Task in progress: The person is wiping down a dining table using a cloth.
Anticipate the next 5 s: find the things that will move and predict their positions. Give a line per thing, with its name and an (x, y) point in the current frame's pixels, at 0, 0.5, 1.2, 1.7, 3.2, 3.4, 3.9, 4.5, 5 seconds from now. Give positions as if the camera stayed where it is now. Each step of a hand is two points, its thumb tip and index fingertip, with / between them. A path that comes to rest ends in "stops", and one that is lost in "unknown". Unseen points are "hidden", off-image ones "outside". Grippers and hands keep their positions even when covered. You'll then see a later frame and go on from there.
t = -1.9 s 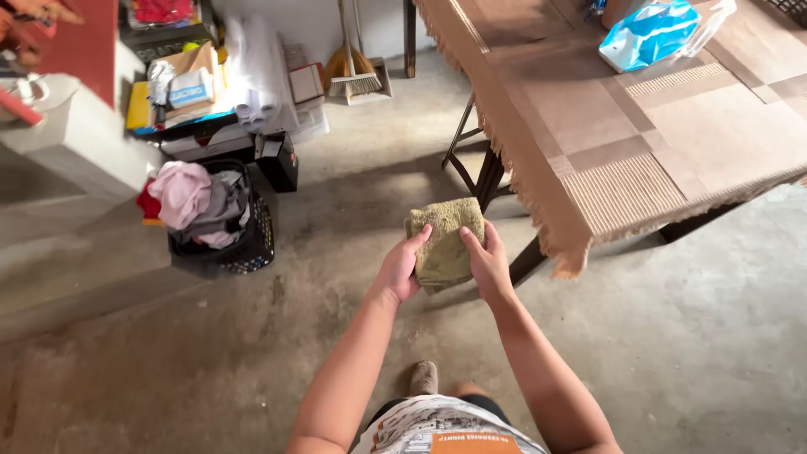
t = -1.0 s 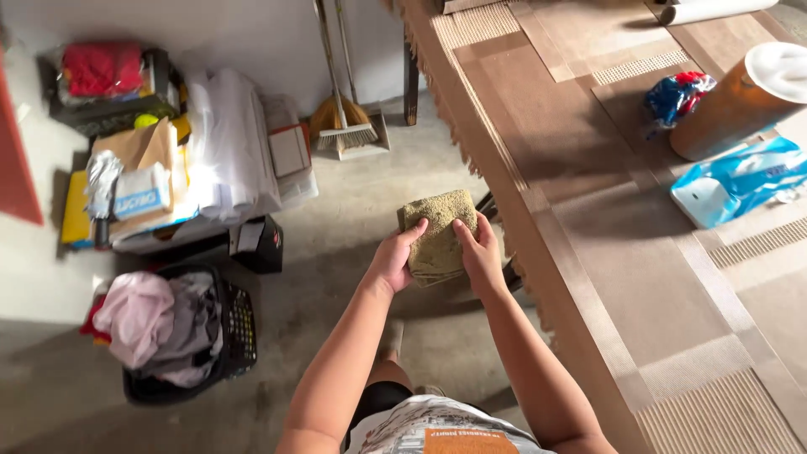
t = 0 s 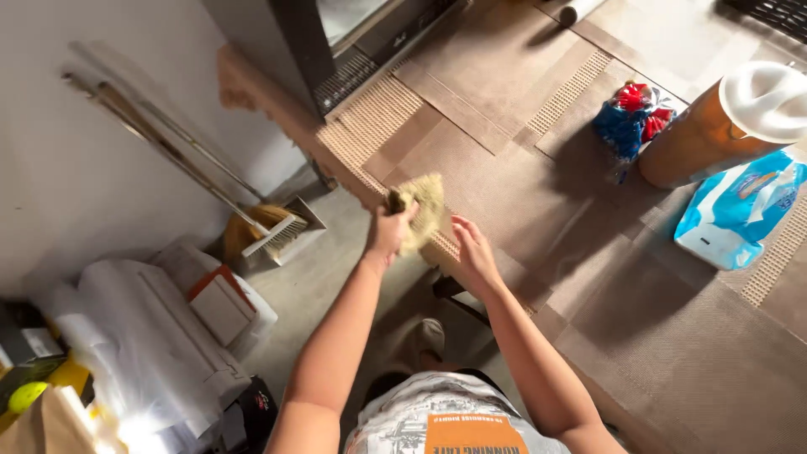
olive green cloth: (419, 209) (422, 162) (497, 200) (445, 144) (479, 195) (435, 132) (528, 260) (621, 255) (642, 311)
left hand: (417, 204)/(422, 198) (420, 181)/(418, 151) (502, 206)/(500, 207) (462, 155)/(454, 131) (482, 191)/(479, 196) (441, 129)/(436, 139) (531, 273)/(541, 269) (613, 274)/(627, 249) (651, 358)/(645, 343)
right hand: (457, 227)/(451, 218) (504, 207)/(498, 203) (536, 214)/(535, 211) (537, 200)/(537, 201) (556, 225)/(560, 232) (543, 216)/(546, 225) (580, 263)/(574, 259) (658, 362)/(641, 347) (677, 371)/(692, 375)

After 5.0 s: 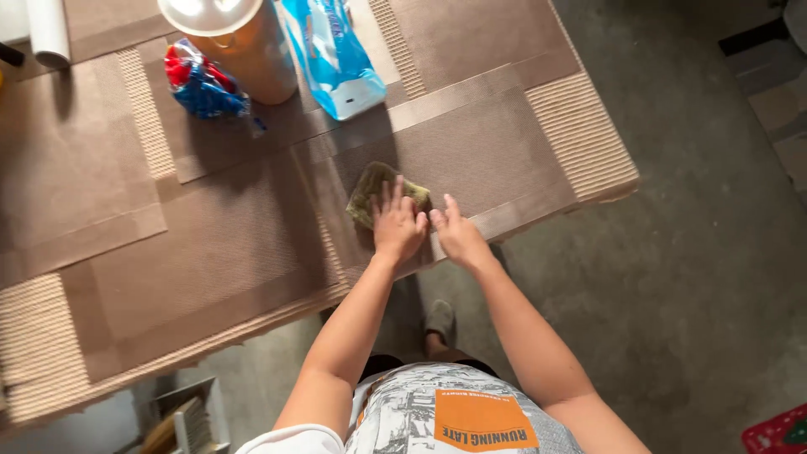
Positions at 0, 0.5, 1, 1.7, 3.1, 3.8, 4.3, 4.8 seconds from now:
olive green cloth: (385, 194) (365, 202) (237, 249) (346, 249) (433, 159) (500, 115) (362, 154) (512, 136)
left hand: (423, 214)/(413, 207) (393, 220)/(379, 196) (256, 257)/(241, 243) (340, 245)/(339, 238) (450, 180)/(442, 155) (523, 128)/(518, 111) (381, 157)/(365, 143) (527, 154)/(524, 132)
right hand: (434, 211)/(448, 193) (425, 246)/(435, 214) (358, 282)/(348, 253) (370, 261)/(357, 229) (526, 215)/(536, 169) (537, 209)/(537, 153) (511, 208)/(510, 157) (529, 187)/(531, 158)

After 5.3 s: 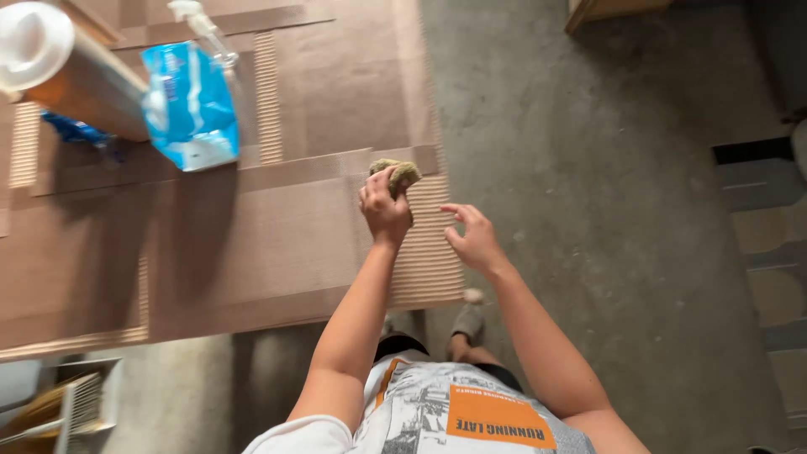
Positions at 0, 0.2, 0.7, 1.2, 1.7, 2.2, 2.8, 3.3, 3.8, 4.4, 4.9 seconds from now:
olive green cloth: (395, 178) (428, 169) (425, 113) (382, 89) (389, 71) (375, 72) (314, 62) (309, 85) (291, 65) (348, 18) outside
left hand: (402, 183)/(394, 167) (435, 171)/(424, 158) (437, 122)/(425, 105) (397, 90)/(383, 79) (408, 67)/(393, 61) (386, 66)/(371, 64) (321, 48)/(313, 51) (314, 75)/(307, 83) (297, 55)/(284, 57) (366, 5)/(352, 13) outside
right hand: (447, 229)/(443, 207) (483, 210)/(484, 181) (479, 121)/(475, 97) (421, 68)/(409, 52) (409, 48)/(372, 27) (409, 74)/(355, 57) (413, 64)/(354, 24) (403, 47)/(348, 11) (398, 45)/(350, 9) (383, 22)/outside outside

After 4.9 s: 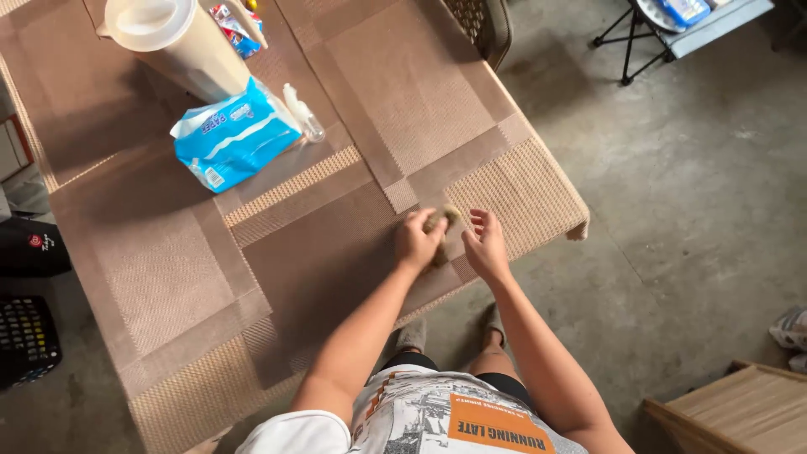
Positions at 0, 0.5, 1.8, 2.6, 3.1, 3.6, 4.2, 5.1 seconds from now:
olive green cloth: (439, 231) (530, 184) (504, 92) outside outside outside (412, 27) (361, 38)
left hand: (449, 222)/(439, 210) (528, 160)/(529, 164) (491, 84)/(478, 91) outside/(419, 2) outside outside (411, 20)/(398, 23) (359, 20)/(346, 37)
right hand: (466, 231)/(474, 211) (571, 195)/(564, 180) (563, 29)/(548, 28) outside outside outside outside outside

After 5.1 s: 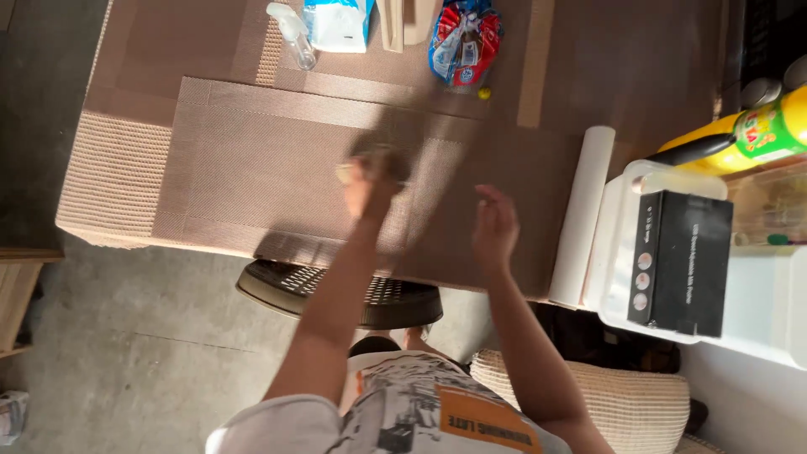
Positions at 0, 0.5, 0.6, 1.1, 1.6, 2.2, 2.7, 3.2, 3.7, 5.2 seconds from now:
olive green cloth: (376, 169) (541, 180) (540, 180) (369, 138) (366, 234) (338, 203) (267, 171) (308, 150) (379, 141) (174, 288)
left hand: (402, 186)/(385, 154) (550, 186)/(568, 171) (552, 191)/(570, 175) (378, 141)/(383, 122) (387, 259)/(387, 231) (353, 216)/(363, 194) (279, 175)/(272, 158) (324, 152)/(329, 136) (391, 149)/(398, 129) (136, 288)/(148, 256)
right hand: (487, 201)/(484, 189) (561, 220)/(565, 202) (569, 224)/(571, 208) (440, 199)/(433, 187) (390, 221)/(378, 188) (380, 215)/(380, 175) (376, 211)/(382, 169) (368, 180)/(397, 159) (380, 176)/(402, 166) (248, 244)/(240, 244)

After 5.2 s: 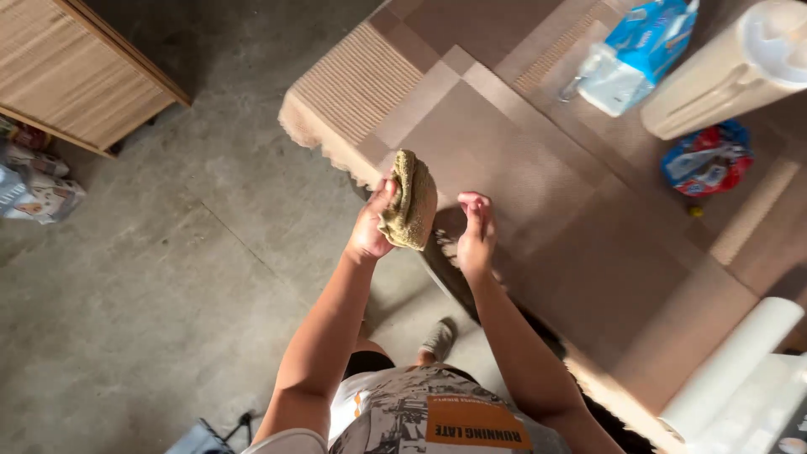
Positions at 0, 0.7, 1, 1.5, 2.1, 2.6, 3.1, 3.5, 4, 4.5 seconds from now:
olive green cloth: (410, 202) (356, 109) (391, 49) (471, 45) (465, 96) (504, 79) (454, 139) (512, 99) (509, 173) (496, 205)
left hand: (392, 183)/(405, 164) (350, 99)/(370, 86) (385, 33)/(403, 22) (475, 29)/(496, 16) (453, 100)/(473, 92) (505, 76)/(519, 72) (456, 135)/(472, 134) (508, 96)/(529, 89) (507, 170)/(524, 168) (504, 201)/(514, 209)
right hand: (475, 204)/(463, 200) (419, 126)/(411, 122) (457, 78)/(447, 74) (501, 118)/(492, 109) (418, 158)/(427, 157) (412, 162)/(424, 169) (413, 171)/(428, 191) (414, 177)/(423, 187) (415, 191)/(432, 206) (414, 183)/(431, 212)

